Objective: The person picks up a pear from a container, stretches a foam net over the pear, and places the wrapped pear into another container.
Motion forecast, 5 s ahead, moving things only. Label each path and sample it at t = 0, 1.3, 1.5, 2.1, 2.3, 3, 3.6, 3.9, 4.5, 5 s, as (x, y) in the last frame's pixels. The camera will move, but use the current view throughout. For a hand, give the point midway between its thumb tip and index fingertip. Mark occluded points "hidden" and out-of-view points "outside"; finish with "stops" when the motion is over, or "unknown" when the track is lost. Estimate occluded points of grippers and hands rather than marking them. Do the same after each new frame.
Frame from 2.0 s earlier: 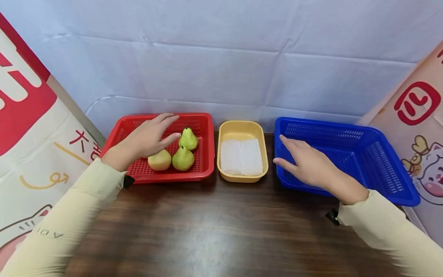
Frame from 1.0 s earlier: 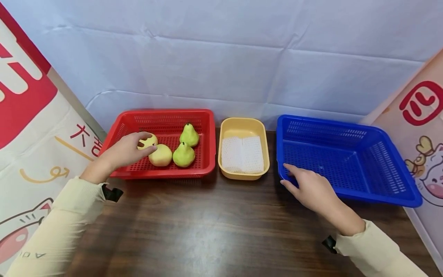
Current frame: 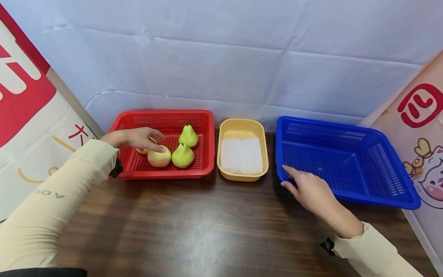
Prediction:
round pale yellow pear: (159, 157) (160, 156) (159, 157) (155, 158) (154, 158) (150, 149) (143, 141) (142, 141) (152, 148) (166, 159)
left hand: (170, 145) (171, 155) (170, 156) (165, 156) (164, 155) (162, 147) (153, 139) (154, 141) (163, 149) (177, 159)

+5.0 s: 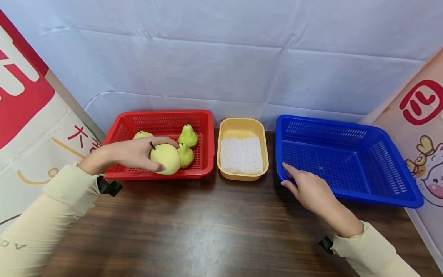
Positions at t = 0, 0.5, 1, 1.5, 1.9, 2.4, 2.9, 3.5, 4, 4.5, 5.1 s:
round pale yellow pear: (165, 159) (180, 168) (197, 180) (210, 192) (221, 199) (230, 204) (236, 207) (240, 208) stops
left hand: (176, 159) (191, 169) (209, 179) (220, 191) (231, 198) (238, 203) (245, 205) (249, 207) (253, 210) (254, 210) (252, 206)

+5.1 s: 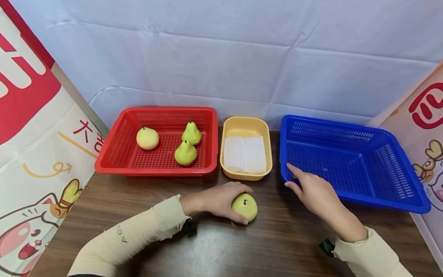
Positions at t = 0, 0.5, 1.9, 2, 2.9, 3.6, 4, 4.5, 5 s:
white foam net sleeve: (235, 153) (235, 153) (235, 153) (235, 153) (235, 156) (236, 154) (236, 153) (236, 147) (237, 140)
left hand: (255, 206) (245, 198) (244, 160) (243, 160) (238, 158) (241, 150) (242, 145) (240, 138) (237, 131)

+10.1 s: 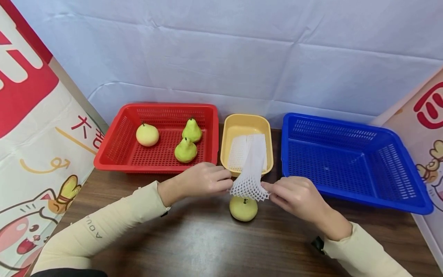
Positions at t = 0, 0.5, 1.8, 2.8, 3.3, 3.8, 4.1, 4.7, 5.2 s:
white foam net sleeve: (251, 174) (248, 190) (244, 193) (247, 195) (245, 198) stops
left hand: (234, 184) (233, 193) (231, 200) (244, 197) (243, 202) (244, 202) (243, 203) stops
right hand: (270, 188) (267, 197) (264, 200) (259, 201) (257, 204) stops

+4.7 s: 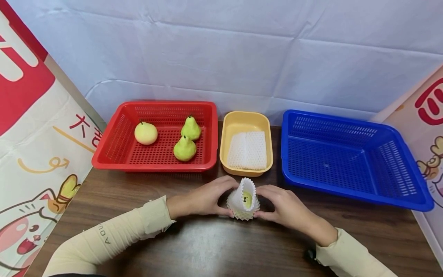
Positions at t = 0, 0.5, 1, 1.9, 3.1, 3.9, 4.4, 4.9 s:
right hand: (259, 204) (258, 203) (257, 203) (255, 202) (251, 202) (255, 201) (251, 200) (250, 203)

